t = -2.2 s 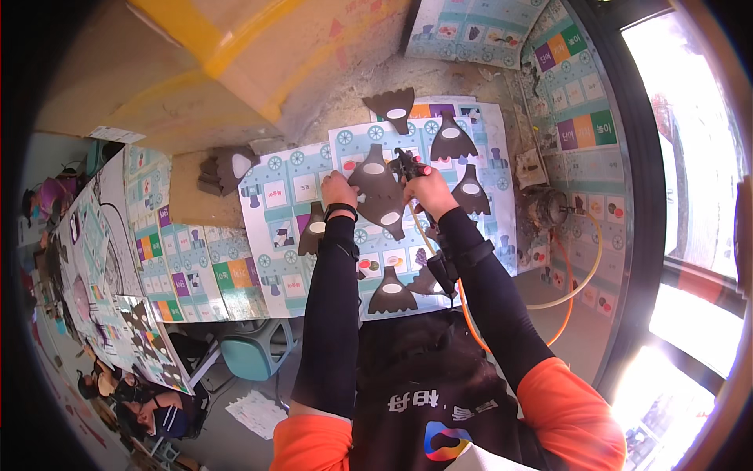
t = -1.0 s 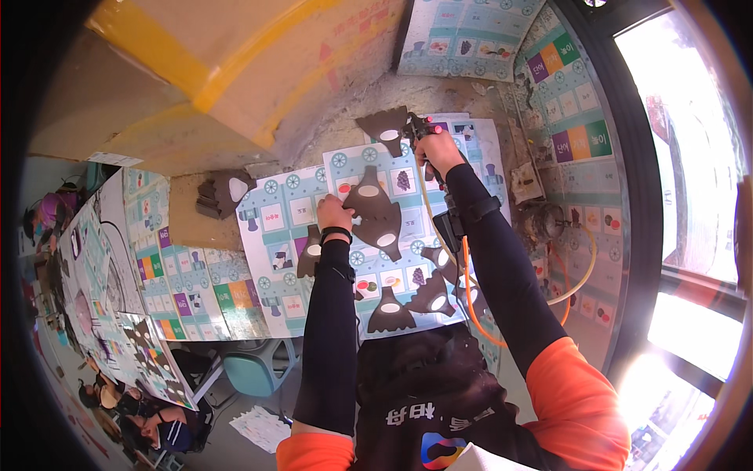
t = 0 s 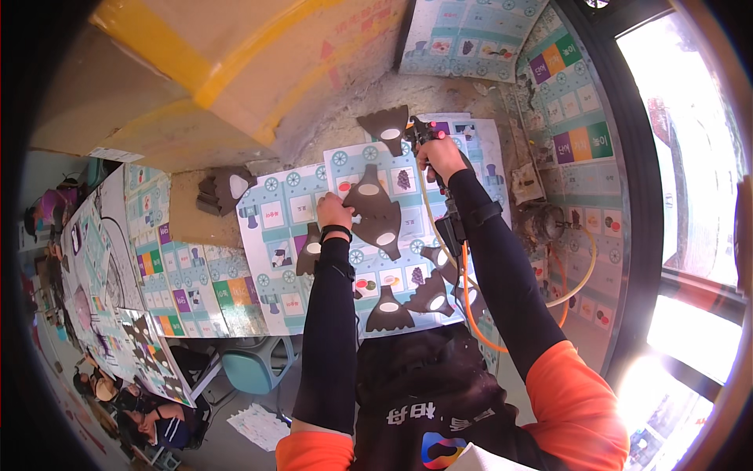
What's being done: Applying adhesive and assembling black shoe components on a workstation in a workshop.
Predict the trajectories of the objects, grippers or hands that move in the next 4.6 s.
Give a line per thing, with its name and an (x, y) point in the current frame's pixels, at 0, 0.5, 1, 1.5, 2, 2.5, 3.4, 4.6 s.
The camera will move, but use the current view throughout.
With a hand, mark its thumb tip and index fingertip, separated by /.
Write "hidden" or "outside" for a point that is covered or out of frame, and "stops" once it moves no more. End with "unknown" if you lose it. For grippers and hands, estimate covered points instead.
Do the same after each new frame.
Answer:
black glue spray gun: (422, 133) (422, 136) (426, 135) (518, 261) (512, 273) (522, 268) (528, 279) (528, 279)
black shoe piece with white oval: (386, 127) (386, 127) (386, 127) (386, 127) (390, 125) (401, 136) (415, 161) (415, 161)
black shoe piece with white oval: (368, 192) (368, 192) (368, 192) (346, 171) stops
black shoe piece with white oval: (381, 233) (381, 233) (381, 233) (381, 233) hidden hidden (401, 227) (423, 222)
left hand: (351, 209)/(340, 203) (351, 209)/(339, 203) (351, 209)/(340, 202) (329, 187)/(318, 189) (392, 159)/(375, 164) (399, 158)/(390, 167) (377, 240)/(363, 220) (298, 265)/(285, 261)
right hand: (423, 155)/(419, 151) (425, 157)/(421, 154) (426, 150)/(426, 156) (519, 284)/(516, 267) (513, 286)/(519, 265) (521, 282)/(528, 261) (487, 259)/(488, 246) (450, 274)/(460, 270)

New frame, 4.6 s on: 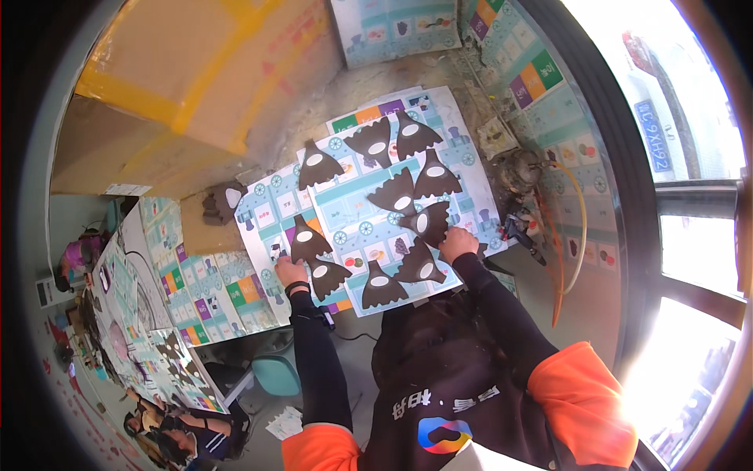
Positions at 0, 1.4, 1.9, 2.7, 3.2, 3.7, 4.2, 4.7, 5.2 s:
printed teal picture board: (381, 210) (381, 210) (381, 210) (388, 210) (389, 212) (394, 194) (393, 223) (343, 277) (227, 301)
black shoe piece with white oval: (372, 141) (372, 141) (372, 141) (372, 141) (370, 147) (383, 138) (372, 161) (289, 208) (177, 250)
black shoe piece with white oval: (316, 166) (316, 166) (316, 166) (316, 166) (313, 168) (325, 159) (313, 181) (239, 237) (167, 282)
black shoe piece with white oval: (395, 194) (395, 194) (395, 194) (395, 194) (394, 198) (405, 187) (396, 212) (337, 263) (216, 281)
black shoe piece with white oval: (307, 241) (343, 200) (343, 200) (343, 200) (342, 202) (351, 191) (340, 215) (281, 274) (195, 300)
black shoe piece with white oval: (327, 277) (325, 268) (361, 243) (356, 239) (358, 239) (363, 228) (352, 258) (308, 319) (221, 329)
black shoe piece with white oval: hidden (459, 261) (454, 259) (438, 257) (445, 254) (453, 234) (455, 261) (428, 305) (301, 308)
black shoe piece with white oval: (419, 265) (419, 265) (419, 265) (403, 256) (395, 255) (405, 233) (400, 256) (372, 303) (265, 324)
black shoe piece with white oval: (428, 223) (439, 214) (439, 214) (439, 214) (437, 215) (450, 198) (450, 225) (409, 266) (260, 273)
left hand: (301, 260)/(289, 259) (325, 286)/(318, 288) (336, 235)/(337, 225) (407, 272)/(411, 260) (355, 373)/(349, 368) (378, 392)/(376, 390) (373, 410)/(377, 409) (376, 416)/(378, 414) (391, 429)/(391, 424)
right hand: (442, 244)/(451, 238) (480, 255)/(486, 242) (474, 250)/(475, 245) (464, 254)/(465, 249) (470, 258)/(465, 249) (478, 242)/(478, 227) (477, 265)/(477, 252) (459, 301)/(452, 291) (327, 301)/(319, 282)

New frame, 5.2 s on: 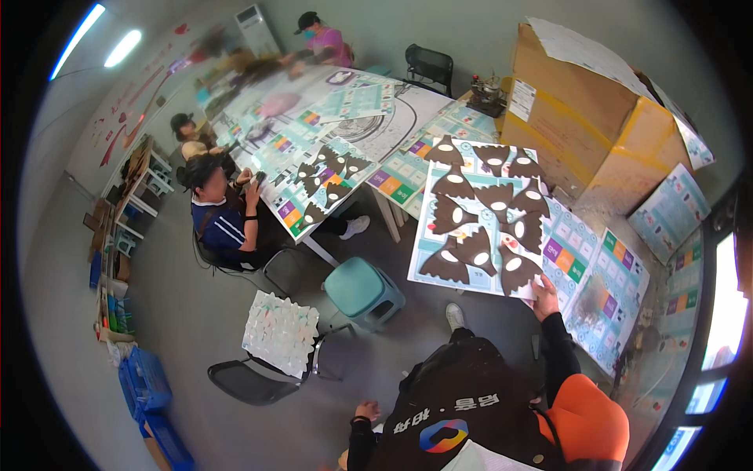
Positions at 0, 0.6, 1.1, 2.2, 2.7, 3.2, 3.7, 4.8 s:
printed teal picture board: (482, 213) (413, 146) (426, 135) (410, 131) (410, 131) (410, 131) (410, 131) (412, 123)
black shoe piece with white oval: (492, 158) (430, 116) hidden hidden hidden hidden hidden (443, 118)
black shoe piece with white oval: (445, 151) (396, 113) hidden hidden hidden hidden hidden (420, 109)
black shoe piece with white oval: (495, 199) (425, 141) hidden hidden hidden hidden hidden (428, 136)
black shoe piece with white oval: (453, 183) (395, 132) hidden hidden hidden hidden hidden (412, 124)
black shoe piece with white oval: (452, 214) (388, 149) hidden hidden hidden hidden hidden (399, 133)
black shoe piece with white oval: (516, 270) (433, 186) hidden hidden hidden hidden hidden (415, 174)
black shoe piece with white oval: (474, 250) (402, 176) hidden hidden hidden hidden hidden (400, 159)
black shoe piece with white oval: (525, 231) (445, 161) hidden hidden hidden hidden hidden (433, 156)
left hand: (373, 404)/(377, 402) (394, 408)/(398, 407) (419, 387)/(423, 388) (370, 376)/(336, 392) (391, 379)/(364, 396) unknown
right hand: (533, 283)/(535, 272) (453, 198)/(458, 193) (438, 175)/(447, 166) (292, 385)/(119, 255) (450, 372)/(424, 396) (418, 260)/(416, 262) (483, 276)/(484, 279) (419, 182)/(425, 182)

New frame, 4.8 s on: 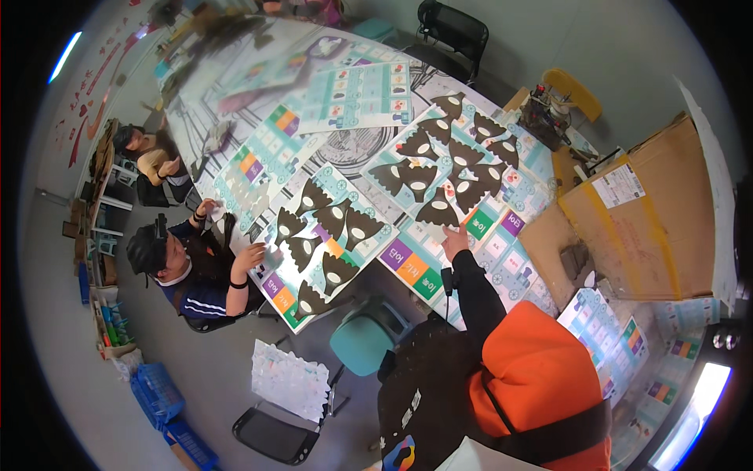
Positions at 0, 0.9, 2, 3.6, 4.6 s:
printed teal picture board: (447, 161) (407, 140) (234, 130) (197, 127) (197, 127)
black shoe piece with white oval: (486, 128) (430, 84) hidden hidden hidden
black shoe piece with white oval: (449, 104) (373, 81) hidden hidden hidden
black shoe piece with white oval: (462, 158) (425, 126) hidden hidden hidden
black shoe piece with white oval: (437, 128) (376, 111) hidden hidden hidden
black shoe piece with white oval: (418, 146) (367, 139) hidden hidden hidden
black shoe piece with white oval: (438, 210) (438, 197) (249, 143) hidden hidden
black shoe piece with white oval: (416, 178) (392, 177) (217, 156) hidden hidden
black shoe piece with white oval: (467, 191) (458, 159) hidden hidden hidden
right hand: (445, 226)/(451, 220) (459, 216)/(461, 197) (265, 143)/(261, 131) (266, 205)/(270, 219) (423, 395)/(392, 361)

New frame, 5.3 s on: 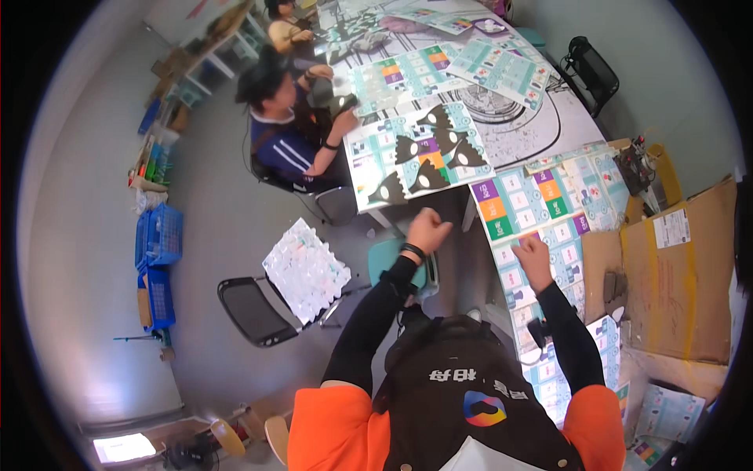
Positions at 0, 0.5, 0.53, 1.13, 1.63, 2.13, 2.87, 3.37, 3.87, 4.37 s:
left hand: (447, 225)/(435, 224) (369, 201)/(365, 201) (371, 207)/(367, 208) (356, 321)/(356, 325) (372, 273)/(374, 273) (369, 297)/(372, 302) (375, 290)/(375, 294) (376, 288)/(377, 293) (374, 291)/(373, 296) (355, 236)/(346, 231)
right hand: (513, 249)/(529, 256) (525, 353)/(529, 358) (522, 359)/(526, 364) (492, 356)/(491, 365) (504, 338)/(502, 345) (506, 339)/(508, 341) (504, 339)/(504, 343) (500, 340)/(500, 345) (500, 345)/(499, 351) (500, 351)/(504, 353)

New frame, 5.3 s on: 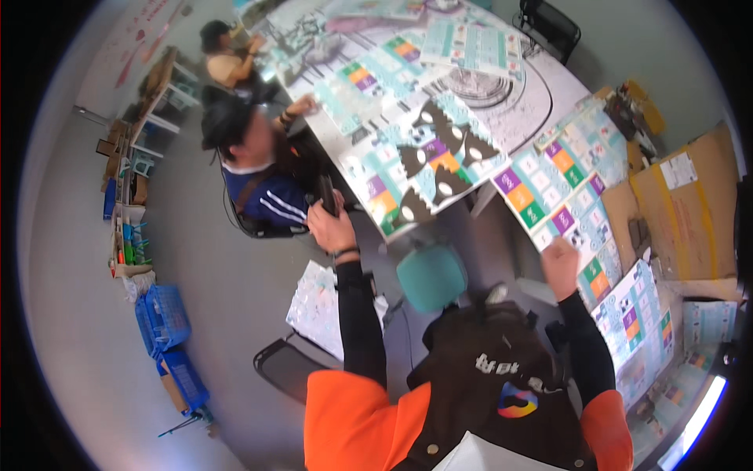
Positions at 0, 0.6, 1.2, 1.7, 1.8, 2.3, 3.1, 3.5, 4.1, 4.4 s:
stack of black shoe pieces: (328, 197) (447, 261) (575, 298) (578, 309) (578, 308) (578, 308) (582, 311) (596, 310) (650, 335) (661, 334)
small stack of black shoe pieces: hidden hidden hidden hidden hidden hidden (355, 178) (457, 230) (581, 253) (590, 265)
left hand: (338, 209)/(323, 202) (440, 255)/(439, 211) (335, 157)/(318, 146) (361, 192)/(359, 184) (356, 192)/(355, 185) (334, 166)/(324, 173) (364, 185)/(347, 176) (451, 225)/(446, 207) (577, 279)/(585, 249) (605, 336)/(611, 313)
right hand: (551, 250)/(553, 257) (468, 262)/(471, 250) (580, 316)/(590, 307) (582, 322)/(593, 315) (583, 321)/(594, 313) (583, 322)/(593, 314) (585, 326)/(594, 323) (586, 328)/(595, 327) (601, 347)/(605, 342) (600, 338)/(604, 332)

